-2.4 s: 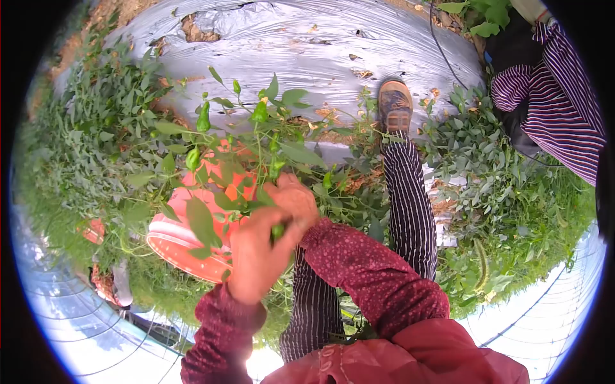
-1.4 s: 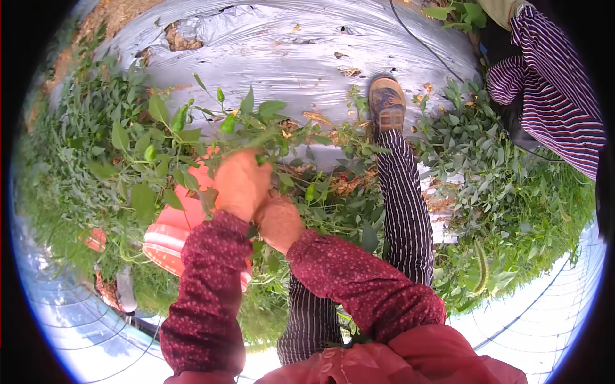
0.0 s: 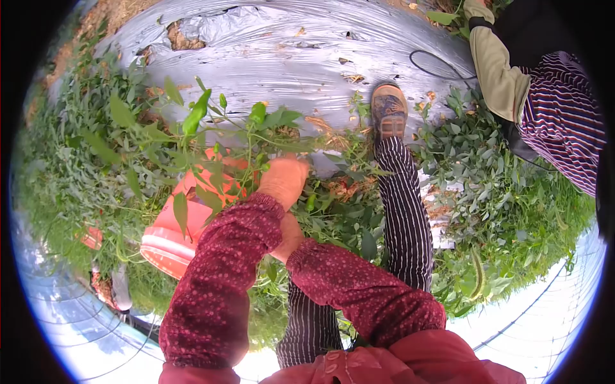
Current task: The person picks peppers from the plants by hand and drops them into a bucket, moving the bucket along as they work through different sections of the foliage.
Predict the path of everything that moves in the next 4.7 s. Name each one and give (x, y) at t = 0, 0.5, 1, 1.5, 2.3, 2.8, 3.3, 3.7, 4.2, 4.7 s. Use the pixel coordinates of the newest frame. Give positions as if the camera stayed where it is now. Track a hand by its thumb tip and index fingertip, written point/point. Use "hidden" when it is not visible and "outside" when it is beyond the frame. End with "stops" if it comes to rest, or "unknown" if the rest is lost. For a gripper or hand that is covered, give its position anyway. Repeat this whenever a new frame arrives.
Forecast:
leafy pepper plant: (226, 154) (237, 154) (231, 148) (231, 141) (226, 134) (220, 137) (238, 153) (234, 157) (251, 163) (227, 174)
left hand: (297, 176)/(296, 167) (300, 179)/(299, 175) (292, 179)/(292, 175) (283, 166)/(283, 166) (273, 162)/(273, 159) (270, 166)/(268, 163) (223, 272)/(223, 252) (184, 276)/(181, 270) (246, 124)/(242, 101) (263, 199)/(265, 178)
right hand: (249, 233)/(250, 212) (251, 238)/(249, 225) (262, 234)/(257, 218) (245, 233)/(247, 222) (246, 226)/(244, 216) (244, 226)/(244, 218) (252, 224)/(245, 211) (259, 223)/(250, 211) (262, 228)/(260, 223) (260, 167)/(246, 179)

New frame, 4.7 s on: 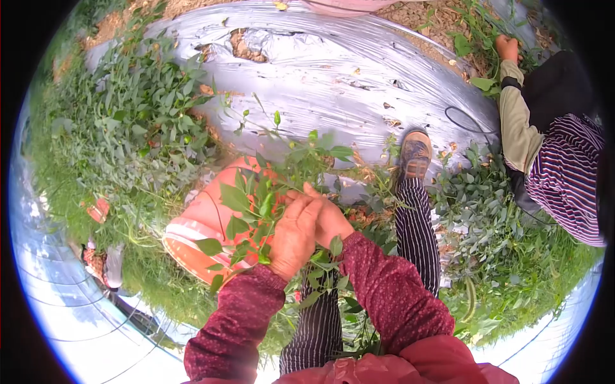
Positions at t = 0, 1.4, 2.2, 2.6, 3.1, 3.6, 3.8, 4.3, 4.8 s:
orange plastic bucket: (216, 226) (216, 226) (216, 226) (216, 226) (208, 259) (146, 311) (123, 324) (97, 253) (127, 218)
leafy pepper plant: (279, 187) (293, 189) (351, 195) (368, 178) (332, 218) (345, 176) (339, 185) (330, 240) (347, 233)
left hand: (310, 215)/(318, 199) (298, 257)/(295, 253) (209, 276)/(204, 270) (243, 298)/(257, 302) (255, 284)/(257, 275) (190, 335)/(194, 326) (166, 347)/(169, 335) (116, 272)/(116, 267) (137, 235)/(139, 229)
right hand: (307, 187)/(291, 194) (306, 199)/(301, 210) (363, 199)/(355, 197) (396, 255)/(395, 236) (322, 330)/(312, 317) (344, 307)/(342, 292) (335, 304)/(335, 291) (294, 304)/(293, 292) (313, 301)/(312, 287)

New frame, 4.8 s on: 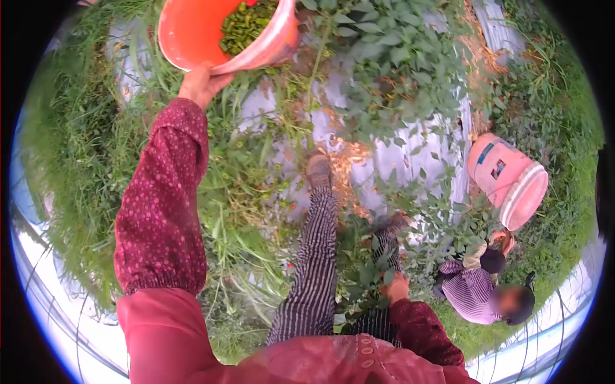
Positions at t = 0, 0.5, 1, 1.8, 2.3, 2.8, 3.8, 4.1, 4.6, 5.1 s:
orange plastic bucket: (231, 29) (226, 23) (240, 19) (243, 14) stops
leafy pepper plant: (380, 250) (446, 180) stops
small green peppers: hidden hidden hidden hidden hidden hidden hidden hidden (407, 120) (351, 74)
left hand: (211, 62)/(218, 60) (206, 63)/(213, 62) (223, 65)/(227, 81) (318, 105)/(318, 101) (327, 94)/(327, 91) (397, 88)/(394, 79) (394, 103)/(391, 96) (397, 93)/(393, 80) (412, 124)/(414, 121) (367, 80)/(363, 77)
right hand: (380, 287)/(383, 276) (364, 250)/(363, 239) (378, 213)/(375, 209) (399, 118)/(398, 115) (426, 87)/(412, 85) (423, 82)/(409, 81) (418, 85)/(407, 79) (419, 82)/(407, 75) (413, 88)/(412, 86) (415, 85)/(410, 80)

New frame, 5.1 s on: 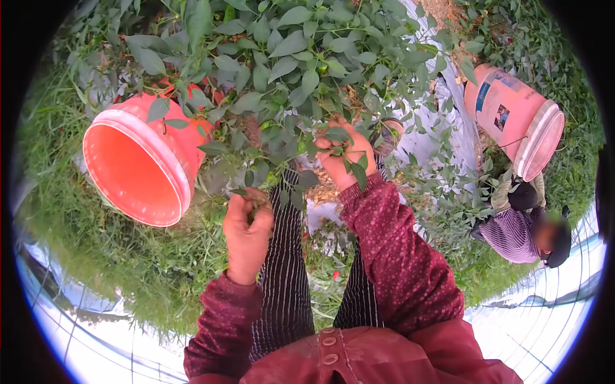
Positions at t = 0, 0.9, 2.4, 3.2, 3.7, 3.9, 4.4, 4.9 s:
small green peppers: (252, 213) (281, 241) hidden (263, 227) (235, 231) (223, 233) (191, 236) hidden
left hand: (271, 203)/(267, 199) (298, 243)/(300, 238) (329, 174)/(324, 176) (280, 221)/(278, 210) (287, 197)/(278, 190) (299, 214)/(291, 203) (210, 234)/(209, 220) (296, 215)/(301, 200)
right hand: (345, 119)/(335, 118) (366, 132)/(359, 131) (334, 153)/(334, 134) (329, 155)/(322, 150) (325, 155)/(315, 151) (328, 158)/(318, 153) (352, 158)/(341, 153) (327, 183)/(328, 163)

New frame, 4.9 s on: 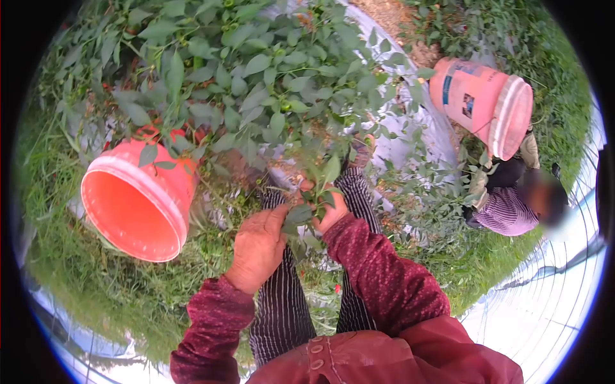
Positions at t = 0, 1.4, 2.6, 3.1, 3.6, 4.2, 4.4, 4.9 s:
handful of green peppers: hidden hidden (362, 171) hidden hidden (339, 173) (330, 122) (319, 136)
left hand: (279, 233)/(281, 218) (351, 202)/(350, 172) (361, 177)/(366, 161) (379, 114)/(393, 103) (301, 133)/(297, 123) (338, 180)/(336, 165) (344, 133)/(340, 121) (328, 144)/(320, 139)
right hand: (305, 201)/(304, 182) (346, 196)/(339, 189) (344, 177)/(344, 152) (333, 185)/(325, 172) (359, 161)/(353, 144) (332, 155)/(329, 135) (331, 156)/(328, 140) (334, 155)/(332, 139)

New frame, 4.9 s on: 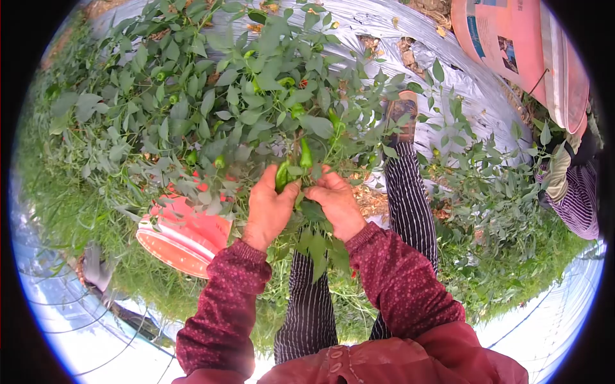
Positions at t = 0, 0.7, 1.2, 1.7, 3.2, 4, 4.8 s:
handful of green peppers: (283, 176) (279, 229) (269, 191) (268, 211) hidden hidden hidden
left hand: (294, 182)/(288, 177) (299, 236)/(294, 223) (278, 200)/(276, 176) (284, 217)/(278, 197) (270, 234)/(287, 200) (243, 265)/(244, 223) (297, 137)/(288, 126)
right hand: (306, 191)/(305, 170) (293, 200)/(287, 185) (292, 193)/(293, 181) (290, 199)/(281, 191) (291, 208)/(291, 197) (284, 207)/(290, 204) (287, 222)/(291, 220)

